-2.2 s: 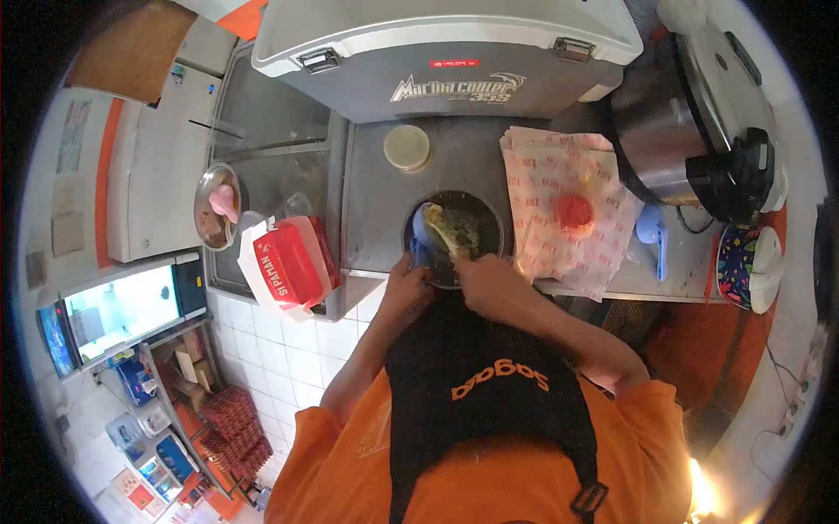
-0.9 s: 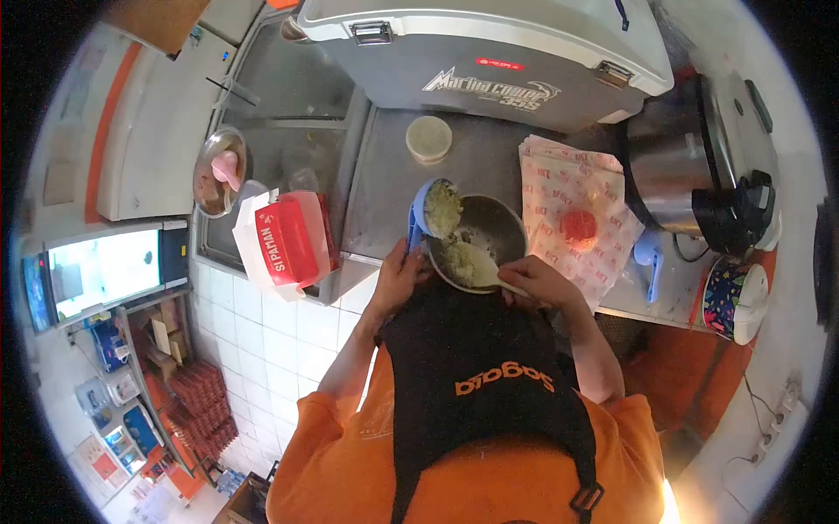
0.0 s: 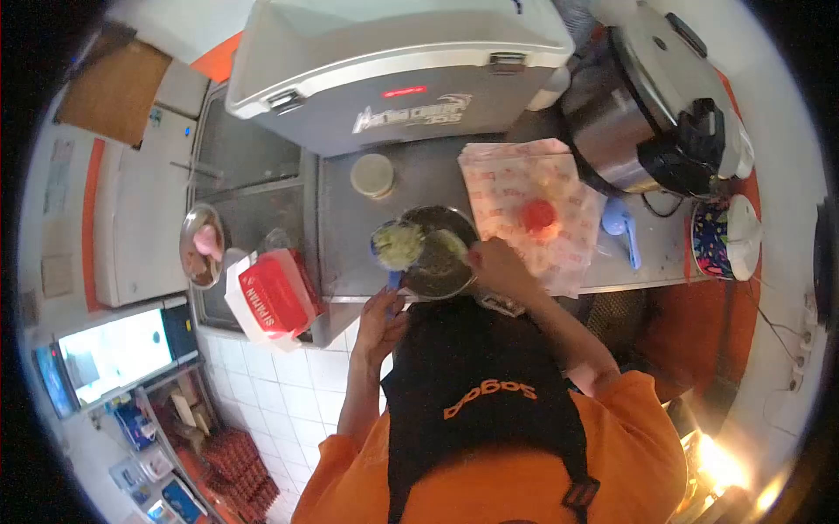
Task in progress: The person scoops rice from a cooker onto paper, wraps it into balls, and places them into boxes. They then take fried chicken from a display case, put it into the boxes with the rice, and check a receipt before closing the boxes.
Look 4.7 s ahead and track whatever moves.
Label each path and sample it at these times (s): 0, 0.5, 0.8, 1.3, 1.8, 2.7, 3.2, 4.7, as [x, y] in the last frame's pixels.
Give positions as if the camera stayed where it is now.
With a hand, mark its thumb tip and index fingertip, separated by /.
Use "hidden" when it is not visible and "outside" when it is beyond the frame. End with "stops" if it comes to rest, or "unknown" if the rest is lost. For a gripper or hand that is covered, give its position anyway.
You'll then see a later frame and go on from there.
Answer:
blue plastic rice scoop: [396, 252] [405, 257] [409, 244] [409, 244] [409, 244] [409, 244] [409, 244] [395, 234]
white rice paddle: [455, 245] [431, 206] stops
red ball-shaped object in plastic: [539, 217] [533, 218] [610, 226] [664, 213] [657, 212] stops
pink printed wrapping sheet: [540, 223] [540, 223] [540, 223] [553, 226] [542, 222] [481, 234] [532, 204] [472, 180]
stack of white wrapping papers: hidden hidden hidden hidden hidden [532, 215] [691, 248] [534, 212]
left hand: [393, 291]/[402, 287] [403, 281]/[420, 287] [419, 280]/[407, 286] [514, 232]/[488, 210] [488, 227]/[479, 221] [451, 255]/[426, 242] [494, 208]/[475, 202] [450, 281]/[442, 285]
right hand: [472, 260]/[482, 256] [532, 231]/[545, 198] [605, 240]/[619, 207] [658, 216]/[678, 204] [598, 222]/[606, 212] [578, 204]/[585, 197] [721, 246]/[722, 244] [408, 250]/[416, 247]

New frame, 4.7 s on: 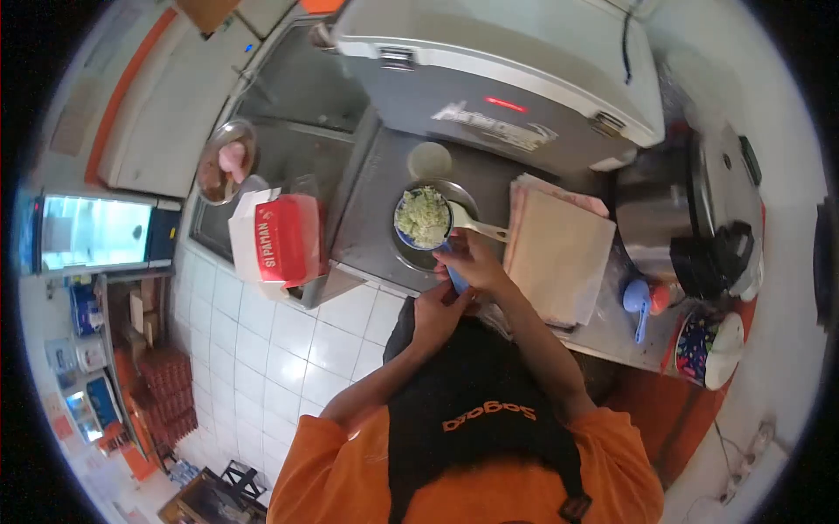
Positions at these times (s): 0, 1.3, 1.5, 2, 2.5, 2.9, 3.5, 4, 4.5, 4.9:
left hand: [473, 293]/[462, 294] [524, 311]/[531, 300] [537, 301]/[542, 292] [550, 290]/[559, 270] [554, 281]/[559, 262] [567, 273]/[564, 265] [562, 282]/[575, 273] [566, 281]/[579, 267] [579, 252]/[590, 234] [539, 273]/[549, 266]
right hand: [442, 249]/[448, 249] [460, 249]/[462, 231] [563, 291]/[567, 273] [577, 305]/[574, 295] [580, 290]/[582, 279] [583, 285]/[584, 278] [586, 262]/[587, 261] [599, 290]/[598, 286] [593, 284]/[594, 274] [589, 287]/[587, 272]

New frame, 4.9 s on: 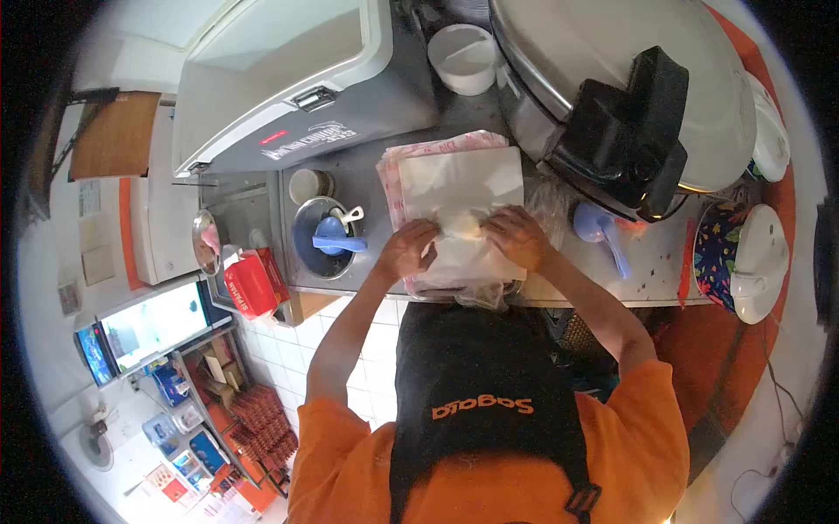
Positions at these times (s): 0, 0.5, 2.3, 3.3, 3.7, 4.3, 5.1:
steel mixing bowl: [324, 238] [324, 238] [231, 229] [239, 214] stops
blue plastic rice scoop: [334, 238] [334, 238] [243, 219] [238, 206] stops
white rice paddle: [346, 217] [346, 217] [234, 190] [217, 198] stops
green rice portion in paper wrapper: [460, 225] [454, 217] [545, 277] [581, 271] stops
blue plastic rice scoop: [595, 228] [595, 228] [595, 228] [770, 320] [797, 300] hidden [558, 25]
rice cooker lid: [625, 65] [625, 65] [625, 65] [625, 65] [683, 40] hidden hidden
left hand: [431, 243]/[438, 231] [435, 226]/[437, 217] [248, 256]/[246, 252] [349, 215]/[313, 162] unknown
right hand: [498, 238]/[485, 222] [475, 221]/[474, 213] [576, 261]/[584, 254] [742, 328]/[739, 316] [771, 246]/[789, 241] unknown

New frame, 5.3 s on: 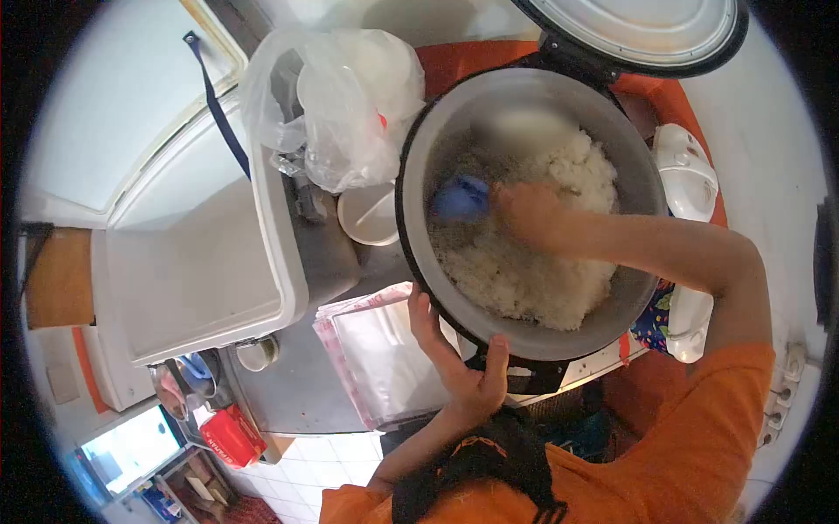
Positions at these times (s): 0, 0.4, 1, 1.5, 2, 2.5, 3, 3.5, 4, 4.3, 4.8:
blue plastic rice scoop: [461, 199] [482, 286] [504, 288] [438, 395] [387, 375] [476, 379] stops
left hand: [498, 335]/[421, 298] [498, 337]/[421, 298] [501, 347]/[418, 302] [408, 407]/[365, 369] [402, 416]/[361, 374] [390, 420]/[386, 403] [384, 424]/[385, 413] [370, 411]/[363, 401] [362, 393]/[359, 384] [389, 403]/[388, 386] [396, 387]/[389, 371]
right hand: [521, 223]/[518, 212] [547, 323]/[552, 308] [552, 302]/[571, 301] [470, 409]/[473, 407] [401, 385]/[428, 378] [450, 395]/[448, 372] [432, 414]/[426, 403] [411, 393]/[414, 384] [405, 370]/[410, 362] [410, 369]/[419, 352] [394, 338]/[403, 323]

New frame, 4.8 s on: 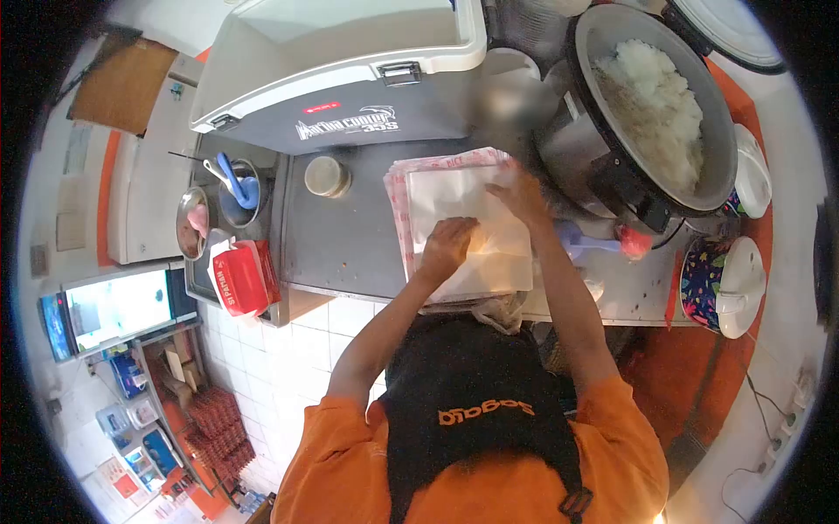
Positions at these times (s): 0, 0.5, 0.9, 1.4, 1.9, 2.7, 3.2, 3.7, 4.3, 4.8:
blue plastic rice scoop: [574, 240] [574, 240] [574, 240] [574, 240] [567, 241] [611, 95] [608, 146] [682, 142] [472, 232] [583, 241]
white rice portion in paper wrapper: [472, 233] [468, 245] [463, 231] [458, 285] [375, 201] [377, 191] stops
left hand: [472, 245]/[473, 223] [437, 257]/[447, 245] [440, 230]/[441, 221] [450, 278]/[462, 263] [365, 186]/[348, 188] [621, 217]/[630, 169] [628, 217]/[641, 178] [524, 240]/[503, 187] [471, 272]/[437, 210] [451, 288]/[454, 264]
right hand: [490, 189]/[501, 183] [501, 255]/[492, 243] [490, 230]/[493, 222] [471, 289]/[470, 264] [601, 245]/[601, 236] [646, 112]/[644, 107] [643, 174]/[652, 179] [697, 177]/[685, 204] [476, 240]/[502, 244] [590, 251]/[607, 247]

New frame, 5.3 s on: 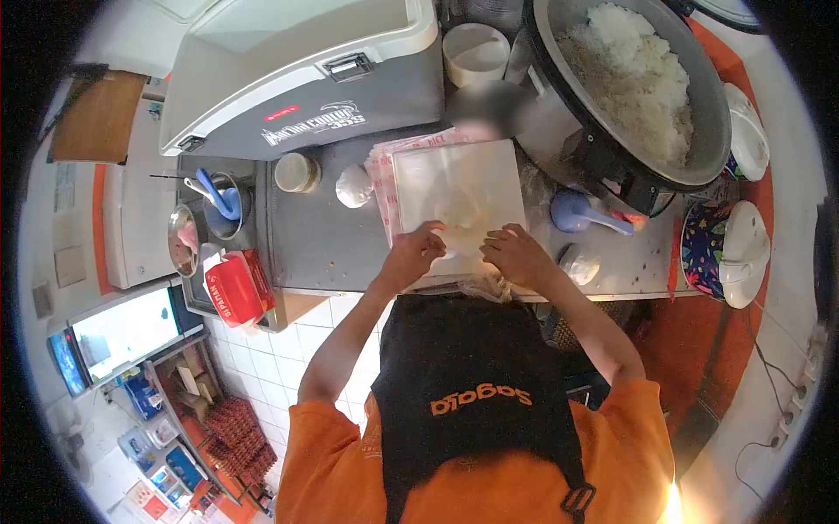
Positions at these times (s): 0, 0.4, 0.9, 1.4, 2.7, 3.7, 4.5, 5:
blue plastic rice scoop: [575, 212] [575, 212] [575, 212] [575, 212] [575, 212] [575, 212] [628, 22] [588, 89]
white rice portion in paper wrapper: [463, 220] [457, 219] [460, 213] [460, 210] [458, 215] [372, 252] [383, 198] [383, 198]
left hand: [441, 252]/[444, 234] [437, 238]/[431, 208] [440, 224]/[438, 216] [445, 236]/[457, 209] [427, 227]/[433, 215] [374, 237]/[370, 236] [654, 230]/[665, 198] [657, 178]/[666, 157]
right hand: [490, 258]/[489, 247] [479, 235]/[482, 229] [480, 222]/[487, 217] [486, 193]/[499, 181] [492, 215]/[487, 205] [568, 237]/[573, 221] [677, 38]/[658, 12] [623, 93]/[620, 90]

